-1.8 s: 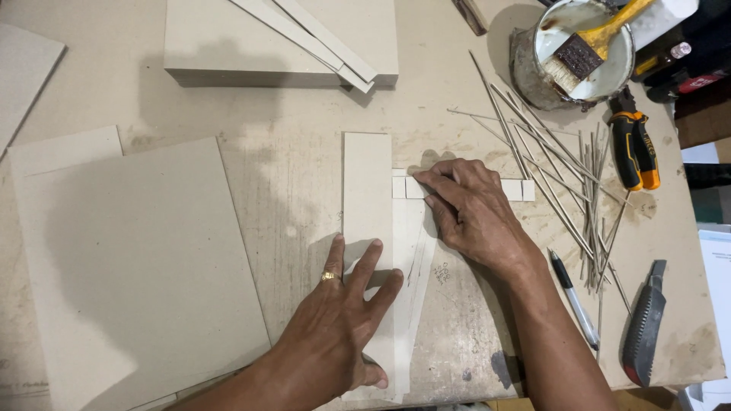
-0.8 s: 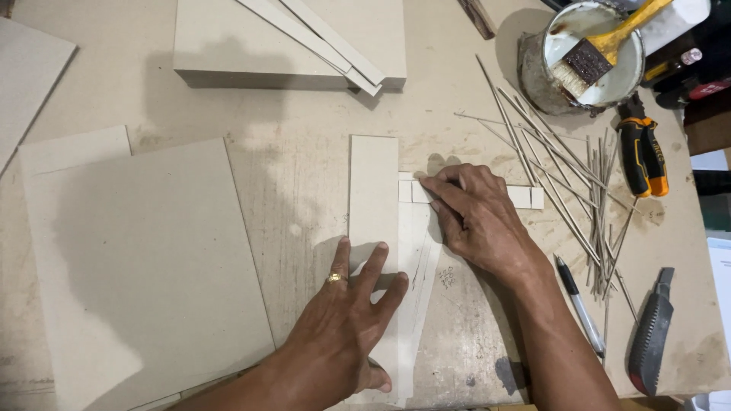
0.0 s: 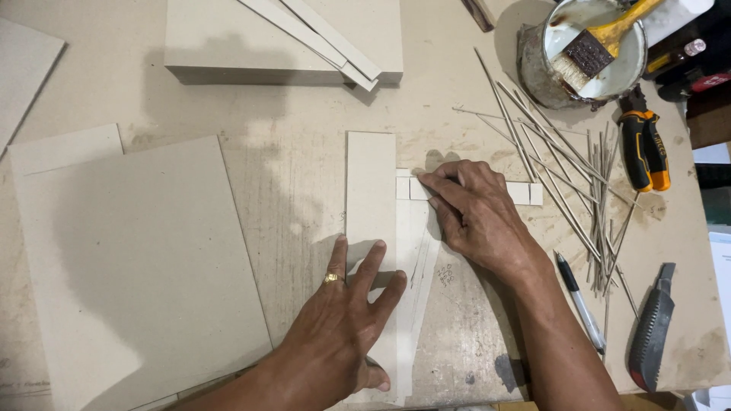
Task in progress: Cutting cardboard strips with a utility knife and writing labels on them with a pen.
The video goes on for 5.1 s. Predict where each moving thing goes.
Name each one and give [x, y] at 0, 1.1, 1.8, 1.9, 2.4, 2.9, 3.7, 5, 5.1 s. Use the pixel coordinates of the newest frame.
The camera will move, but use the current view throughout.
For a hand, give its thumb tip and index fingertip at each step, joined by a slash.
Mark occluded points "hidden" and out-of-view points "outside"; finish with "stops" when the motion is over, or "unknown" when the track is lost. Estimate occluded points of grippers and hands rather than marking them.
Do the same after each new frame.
small cardboard strip with pen marks: [469, 191] [470, 193] [470, 192] [470, 192] [472, 192] [489, 370] [478, 377] stops
left hand: [387, 394]/[400, 278] [391, 396]/[394, 264] [390, 395]/[395, 262] [390, 395]/[395, 262] [385, 383]/[392, 259] [382, 387]/[390, 261] [384, 390]/[390, 269] stops
right hand: [433, 204]/[418, 175] [435, 204]/[419, 175] [432, 204]/[419, 176] [433, 204]/[418, 176] [438, 207]/[419, 179] [451, 376]/[438, 355] [442, 386]/[421, 364] stops

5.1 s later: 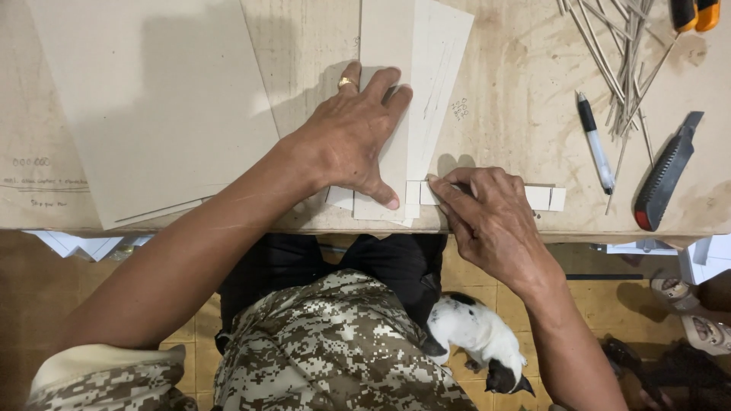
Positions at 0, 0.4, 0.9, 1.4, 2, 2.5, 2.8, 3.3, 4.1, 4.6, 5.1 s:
small cardboard strip with pen marks: [485, 196] [486, 195] [487, 196] [486, 195] [487, 196] [529, 54] [502, 14] [494, 10] stops
left hand: [394, 212]/[405, 97] [393, 211]/[406, 96] [398, 201]/[407, 94] [403, 201]/[406, 97] [402, 201]/[406, 98] [394, 196]/[404, 95] [397, 185]/[403, 80] [402, 209]/[409, 82] [399, 208]/[409, 88] [403, 207]/[407, 80] [400, 204]/[405, 82]
right hand: [452, 212]/[431, 184] [456, 212]/[432, 185] [451, 210]/[432, 186] [447, 208]/[432, 184] [451, 210]/[433, 183] [480, 69]/[472, 48] [462, 25]/[444, 9] [458, 25]/outside [458, 29]/[438, 0] stops

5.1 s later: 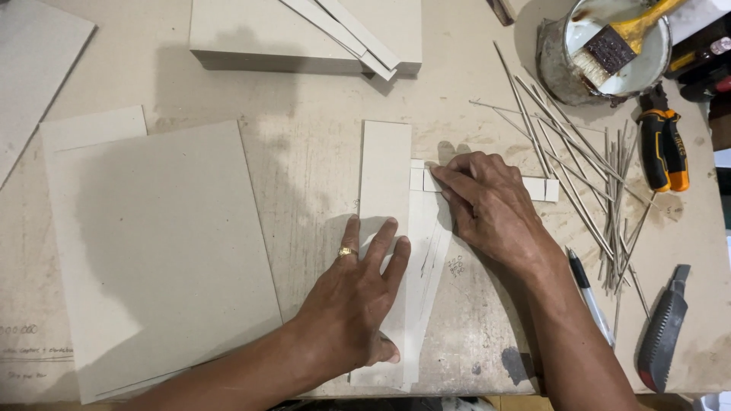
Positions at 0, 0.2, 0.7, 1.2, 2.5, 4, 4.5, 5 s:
small cardboard strip with pen marks: [484, 185] [484, 185] [484, 184] [487, 184] [465, 353] hidden hidden hidden
left hand: [398, 363]/[403, 241] [397, 364]/[403, 242] [397, 364]/[403, 243] [401, 361]/[406, 241] [390, 361]/[400, 258] [395, 363]/[404, 254] [395, 357]/[405, 255] [391, 362]/[401, 249]
right hand: [451, 197]/[432, 169] [451, 198]/[432, 169] [451, 197]/[432, 170] [448, 195]/[438, 168] [461, 368]/[451, 330] unknown

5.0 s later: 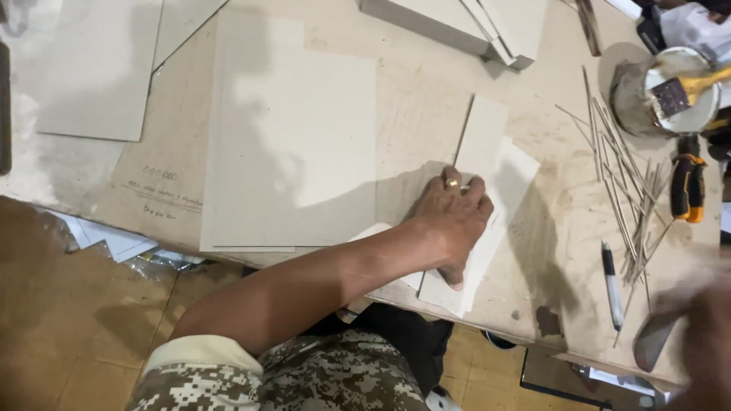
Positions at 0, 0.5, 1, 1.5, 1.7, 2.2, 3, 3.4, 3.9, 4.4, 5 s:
small cardboard strip with pen marks: hidden [540, 270] [533, 306] [530, 306] [533, 308] [536, 309] [536, 309] [535, 309] [569, 210] [563, 167] [561, 168]
right hand: [706, 276]/[658, 335] [524, 270]/[543, 241] [501, 307]/[501, 285] [495, 308]/[491, 293] [494, 309]/[490, 295] [494, 308]/[489, 293] [491, 310]/[492, 288] [490, 310]/[490, 286] [553, 214]/[551, 190] [529, 166]/[522, 144] [525, 169]/[518, 146]

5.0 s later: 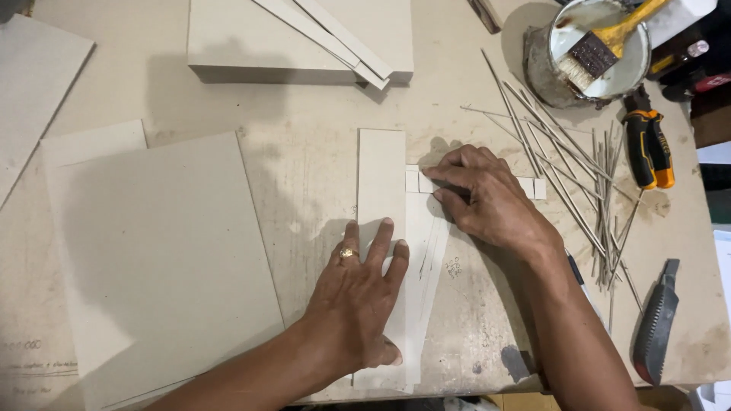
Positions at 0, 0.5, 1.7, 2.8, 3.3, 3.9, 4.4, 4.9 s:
small cardboard strip with pen marks: [476, 185] [476, 184] [477, 183] [514, 172] stops
grey utility knife: [656, 323] [656, 323] [656, 323] [651, 315] [700, 314] [436, 239] [420, 211] [417, 213]
left hand: [396, 361]/[403, 245] [394, 363]/[403, 245] [397, 364]/[397, 236] [381, 360]/[385, 231] [377, 371]/[383, 236] [377, 366]/[388, 233] [375, 361]/[386, 232] [375, 360]/[385, 231]
right hand: [438, 196]/[423, 172] [440, 195]/[423, 171] [440, 197]/[424, 168] [638, 334]/[649, 313] [714, 352]/[716, 319] [431, 267]/[442, 223] [420, 239]/[426, 198] [412, 235]/[421, 196]

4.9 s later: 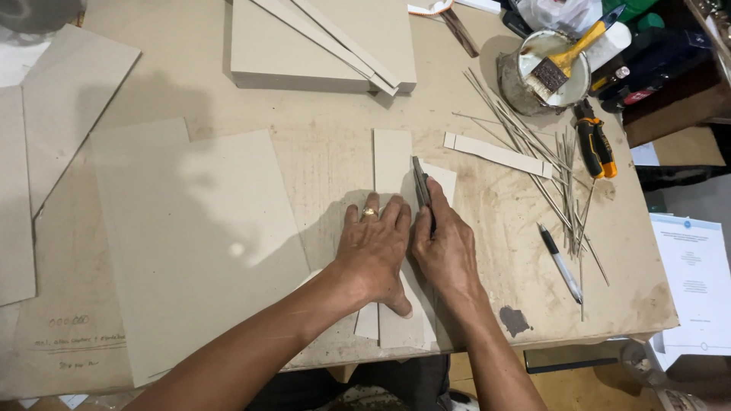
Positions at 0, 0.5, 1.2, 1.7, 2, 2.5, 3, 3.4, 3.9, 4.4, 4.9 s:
grey utility knife: [425, 198] [428, 216] [441, 373] [437, 396] [477, 363] [435, 205] [427, 196] [430, 200] [444, 328] [442, 399] [471, 303]
right hand: [427, 211]/[430, 180] [431, 231]/[427, 199] [435, 408]/[443, 352] outside/[443, 389] [473, 391]/[487, 347] [433, 221]/[437, 189] [426, 215]/[429, 183] [431, 213]/[429, 182] [441, 352]/[443, 305] outside/[445, 383] [461, 328]/[472, 284]

